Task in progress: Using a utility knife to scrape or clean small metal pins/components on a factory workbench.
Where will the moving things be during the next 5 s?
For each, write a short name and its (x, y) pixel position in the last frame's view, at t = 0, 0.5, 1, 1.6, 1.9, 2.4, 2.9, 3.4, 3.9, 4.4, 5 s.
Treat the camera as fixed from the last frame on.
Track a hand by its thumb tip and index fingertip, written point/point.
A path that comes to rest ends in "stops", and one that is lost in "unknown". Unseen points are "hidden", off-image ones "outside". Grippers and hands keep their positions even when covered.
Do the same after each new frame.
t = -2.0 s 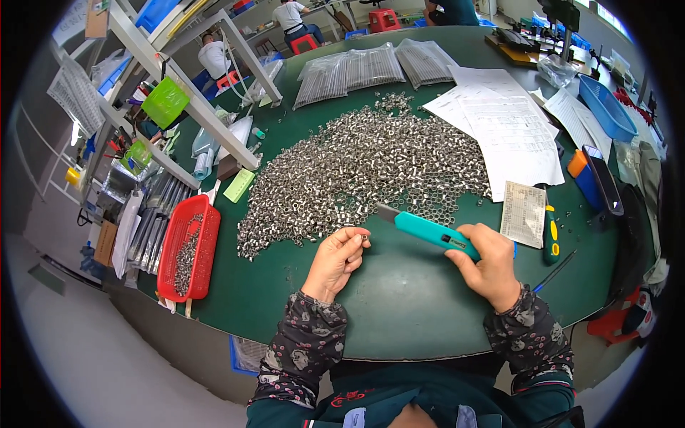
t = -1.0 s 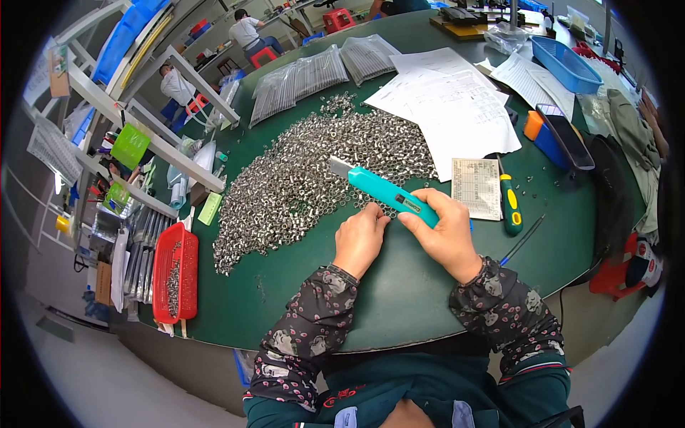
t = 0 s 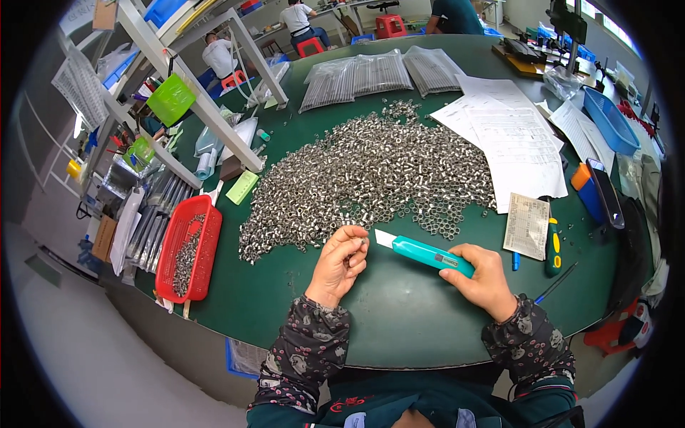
small metal rings: (364, 241) (368, 238) (369, 245) (367, 249) (368, 250) (368, 257) (371, 264) (369, 243) (368, 239) (370, 245) (370, 248)
left hand: (358, 239)/(361, 234) (360, 236)/(368, 230) (362, 238)/(368, 240) (361, 237)/(369, 245) (362, 237)/(367, 247) (363, 239)/(364, 256) (372, 251)/(364, 269) (359, 239)/(365, 239) (365, 241)/(365, 232) (364, 243)/(367, 237) (364, 246)/(370, 242)

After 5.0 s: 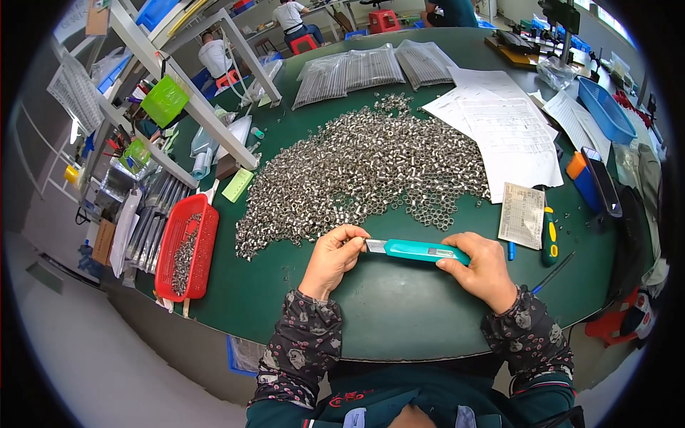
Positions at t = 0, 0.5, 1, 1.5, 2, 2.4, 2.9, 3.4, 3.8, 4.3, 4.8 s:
teal utility knife: (418, 250) (425, 236) (422, 244) (414, 254) (420, 244) (413, 255) (421, 241) (417, 248) (417, 253) (416, 253) (428, 230)
small metal rings: (365, 241) (359, 229) (355, 227) (363, 234) (361, 231) (363, 235) (359, 232) (361, 230) stops
left hand: (359, 239)/(365, 235) (352, 232)/(359, 228) (348, 229)/(356, 223) (357, 234)/(363, 230) (354, 232)/(361, 230) (357, 233)/(363, 232) (353, 231)/(362, 229) (357, 234)/(359, 226) stops
right hand: (441, 264)/(448, 248) (449, 255)/(457, 237) (443, 260)/(450, 246) (435, 270)/(438, 264) (439, 262)/(447, 251) (432, 271)/(439, 266) (440, 261)/(449, 249) (436, 266)/(443, 258) (438, 267)/(445, 256) (435, 269)/(442, 261) (444, 256)/(455, 246)

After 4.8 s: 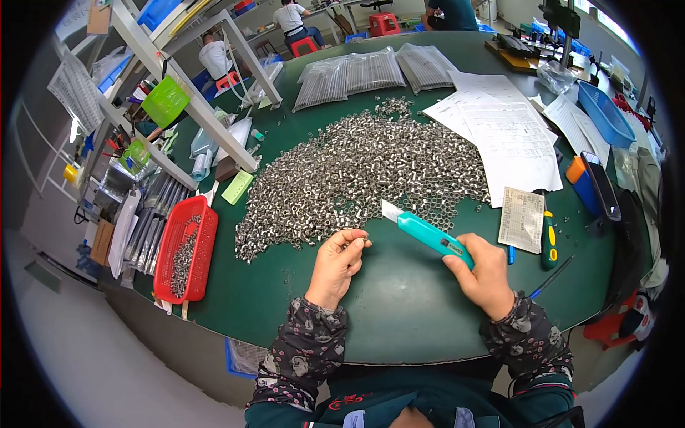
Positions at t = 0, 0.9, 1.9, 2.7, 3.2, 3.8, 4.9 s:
teal utility knife: (429, 234) (446, 214) (435, 225) (415, 257) (425, 241) (415, 255) (414, 258)
small metal rings: hidden hidden (371, 235) (364, 241) (358, 238) (362, 233) (364, 244)
left hand: (360, 239)/(364, 234) (359, 232)/(365, 234) (366, 231)/(369, 230) (356, 232)/(366, 238) (350, 230)/(362, 238) (355, 235)/(360, 227) (355, 234)/(364, 240)
right hand: (445, 260)/(456, 250) (461, 240)/(466, 239) (450, 248)/(457, 243) (434, 273)/(440, 265) (442, 263)/(448, 254) (434, 272)/(440, 265) (434, 272)/(442, 264)

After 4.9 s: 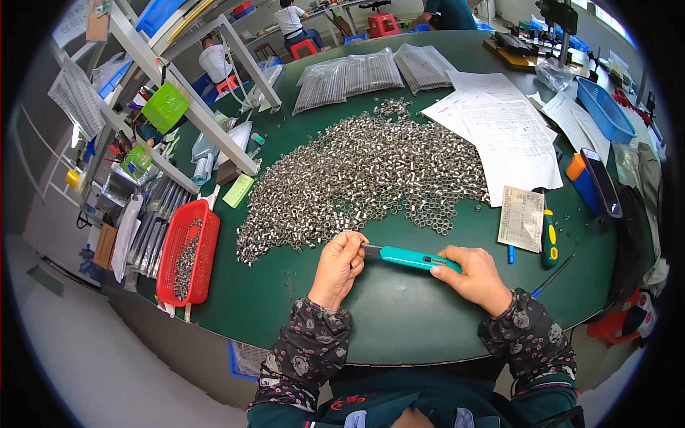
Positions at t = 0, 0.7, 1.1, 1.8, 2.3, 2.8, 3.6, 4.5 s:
small metal rings: (363, 245) (362, 251) (365, 262) (371, 259) (361, 240) (365, 243) (362, 244) (357, 235)
left hand: (354, 235)/(363, 241) (357, 236)/(360, 250) (364, 246)/(361, 262) (369, 250)/(367, 262) (355, 240)/(357, 234) (359, 243)/(362, 237) (357, 241)/(364, 240) (350, 234)/(358, 232)
right hand: (433, 272)/(441, 265) (435, 272)/(443, 262) (441, 274)/(450, 258) (451, 267)/(458, 251) (437, 272)/(443, 264) (437, 272)/(442, 268) (441, 265)/(450, 249) (438, 271)/(446, 261)

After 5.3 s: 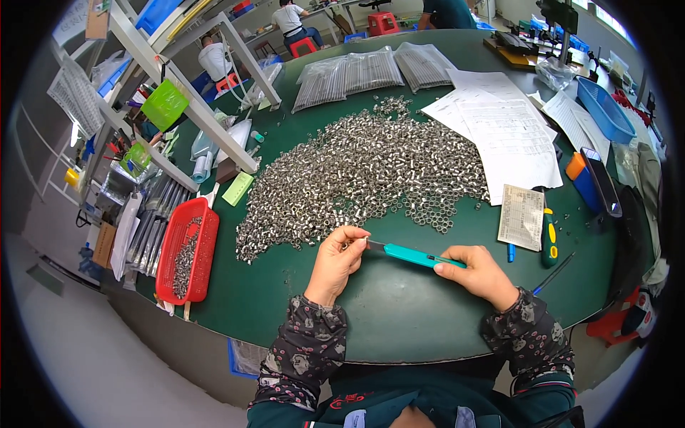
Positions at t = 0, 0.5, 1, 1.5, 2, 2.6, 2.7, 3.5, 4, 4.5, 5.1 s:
teal utility knife: (415, 256) (423, 242) (418, 251) (416, 255) (421, 242) (415, 255) (415, 252) (455, 201) (447, 201) (417, 247) (415, 257)
small metal rings: hidden hidden hidden hidden hidden hidden hidden hidden hidden (356, 229) (365, 241)
left hand: (362, 241)/(365, 235) (357, 237)/(363, 233) (355, 237)/(358, 228) (358, 236)/(362, 228) (355, 236)/(361, 232) (362, 240)/(363, 233) (360, 238)/(362, 232) (428, 234)/(424, 223) (431, 231)/(425, 226) (352, 229)/(359, 228) (357, 232)/(365, 238)
right hand: (436, 271)/(442, 266) (442, 260)/(452, 251) (436, 269)/(446, 259) (434, 272)/(443, 264) (440, 264)/(449, 255) (435, 271)/(442, 264) (435, 267)/(444, 258) (465, 227)/(470, 227) (461, 229)/(466, 225) (436, 265)/(444, 258) (434, 273)/(441, 265)

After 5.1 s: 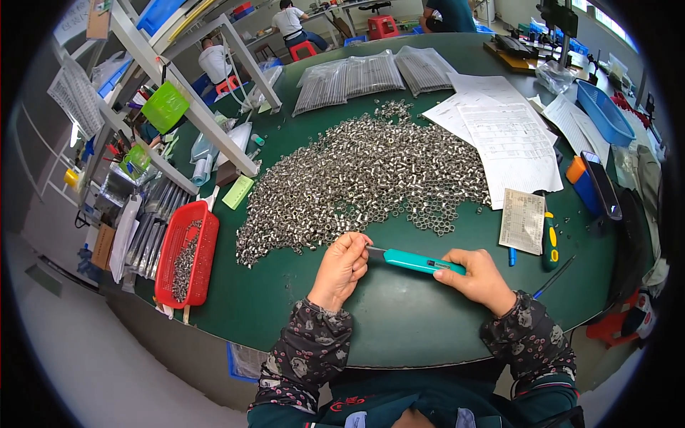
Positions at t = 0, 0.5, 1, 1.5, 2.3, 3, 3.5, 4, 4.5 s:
small metal rings: (366, 246) (367, 247) (362, 236) (366, 239) (366, 246) (365, 248) (364, 259) (370, 265) (363, 241)
left hand: (359, 236)/(367, 243) (358, 235)/(366, 246) (357, 234)/(366, 233) (358, 237)/(366, 234) (358, 236)/(368, 243) (357, 233)/(367, 247) (360, 240)/(363, 257) (370, 250)/(367, 269) (357, 237)/(364, 239)
right hand: (435, 277)/(443, 270) (437, 274)/(446, 262) (440, 270)/(449, 260) (437, 275)/(444, 267) (437, 274)/(445, 265) (438, 274)/(446, 264) (440, 275)/(448, 264) (448, 272)/(458, 255) (444, 272)/(451, 260)

